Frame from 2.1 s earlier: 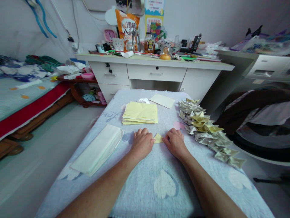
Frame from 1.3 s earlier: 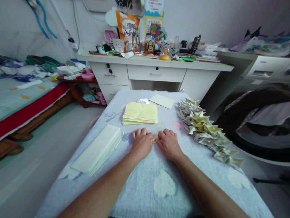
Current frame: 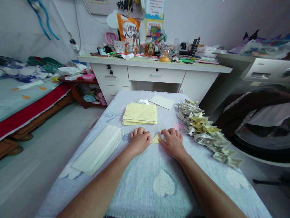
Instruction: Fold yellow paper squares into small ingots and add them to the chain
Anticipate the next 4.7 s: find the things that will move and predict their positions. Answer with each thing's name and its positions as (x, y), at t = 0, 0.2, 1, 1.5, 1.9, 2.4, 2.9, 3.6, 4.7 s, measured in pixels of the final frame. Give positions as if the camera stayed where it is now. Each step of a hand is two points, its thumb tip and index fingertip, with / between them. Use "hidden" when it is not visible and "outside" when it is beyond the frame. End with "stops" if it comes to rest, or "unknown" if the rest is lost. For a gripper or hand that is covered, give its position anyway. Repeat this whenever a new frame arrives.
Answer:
small folded yellow paper: (156, 139) (156, 139) (158, 140) (159, 139) (159, 131) (164, 131) (161, 132) (161, 133) (157, 138)
left hand: (151, 142)/(149, 141) (150, 142)/(149, 141) (153, 144)/(159, 140) (156, 140)/(160, 139) (153, 134)/(157, 132) (159, 140)/(161, 139) (160, 140)/(159, 134) (159, 138)/(159, 134) (156, 137)/(156, 131)
right hand: (160, 139)/(161, 133) (163, 139)/(163, 132) (163, 143)/(162, 138) (161, 140)/(162, 139) (164, 134)/(167, 139) (160, 136)/(163, 129) (159, 137)/(159, 129) (160, 137)/(158, 128) (163, 141)/(156, 135)

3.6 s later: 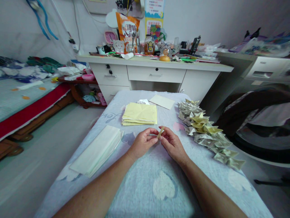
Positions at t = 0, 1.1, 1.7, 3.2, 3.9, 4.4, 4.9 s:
small folded yellow paper: (160, 133) (156, 138) (154, 138) (157, 143) (155, 140) stops
left hand: (159, 139)/(159, 134) (156, 138)/(156, 131) (154, 136)/(156, 131) (160, 142)/(156, 146) (154, 139)/(154, 139) (153, 141)/(155, 140) (152, 144)/(156, 141)
right hand: (159, 137)/(158, 129) (163, 141)/(156, 135) (161, 142)/(154, 137) (159, 137)/(161, 143) (160, 139)/(159, 141) (161, 141)/(158, 139) (159, 143)/(156, 140)

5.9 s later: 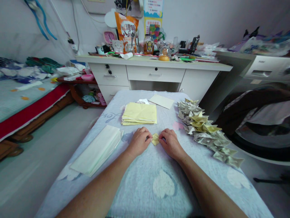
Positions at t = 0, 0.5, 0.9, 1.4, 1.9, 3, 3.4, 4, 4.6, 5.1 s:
left hand: (151, 139)/(152, 140) (151, 139)/(151, 139) (151, 138)/(151, 140) (151, 137)/(150, 138) (150, 136)/(150, 139) (151, 137)/(156, 135) (153, 136)/(156, 136) (151, 137)/(155, 136) (150, 135)/(150, 137) (151, 138)/(150, 137)

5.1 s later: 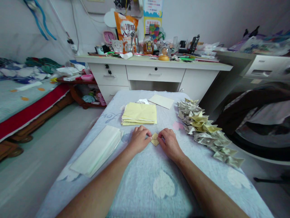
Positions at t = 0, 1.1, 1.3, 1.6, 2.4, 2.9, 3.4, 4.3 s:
small folded yellow paper: (155, 139) (158, 138) (158, 138) (158, 138) (159, 136) (156, 137) (156, 135) (157, 139)
left hand: (151, 138)/(151, 137) (156, 137)/(154, 135) (156, 138)/(155, 135) (158, 138)/(156, 139) (160, 141)/(158, 137) (157, 138)/(156, 138) (157, 136)/(156, 137) (151, 140)/(157, 141)

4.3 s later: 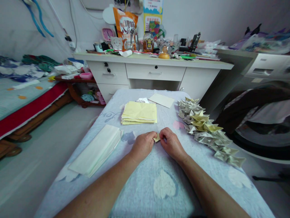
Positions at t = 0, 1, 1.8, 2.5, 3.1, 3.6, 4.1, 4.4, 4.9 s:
left hand: (152, 139)/(158, 140) (154, 139)/(154, 140) (152, 136)/(151, 138) (152, 137)/(150, 138) (151, 136)/(149, 138) (155, 137)/(152, 136) stops
right hand: (164, 140)/(161, 139) (158, 139)/(158, 141) (159, 137)/(160, 140) (160, 137)/(160, 139) (160, 137)/(160, 139) (159, 137)/(160, 139) (160, 137)/(161, 140) (162, 136)/(162, 135) (158, 137)/(158, 128)

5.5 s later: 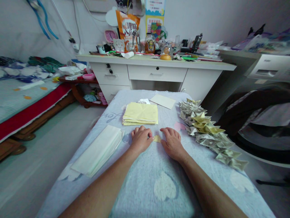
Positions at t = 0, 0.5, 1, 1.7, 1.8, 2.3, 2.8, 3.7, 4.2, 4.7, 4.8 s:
small folded yellow paper: (157, 139) (156, 139) (156, 138) (156, 138) (156, 138) (158, 138) (159, 134) stops
left hand: (153, 138)/(151, 137) (152, 138)/(151, 138) (151, 138)/(150, 140) (149, 138)/(149, 139) (149, 138)/(150, 138) (156, 139)/(155, 139) (156, 139)/(159, 132) (159, 140)/(159, 134) stops
right hand: (163, 140)/(160, 131) (159, 140)/(154, 137) (159, 141)/(156, 135) (159, 140)/(158, 135) (159, 140)/(158, 135) (160, 141)/(158, 137) (159, 136)/(160, 139) (159, 137)/(161, 135) stops

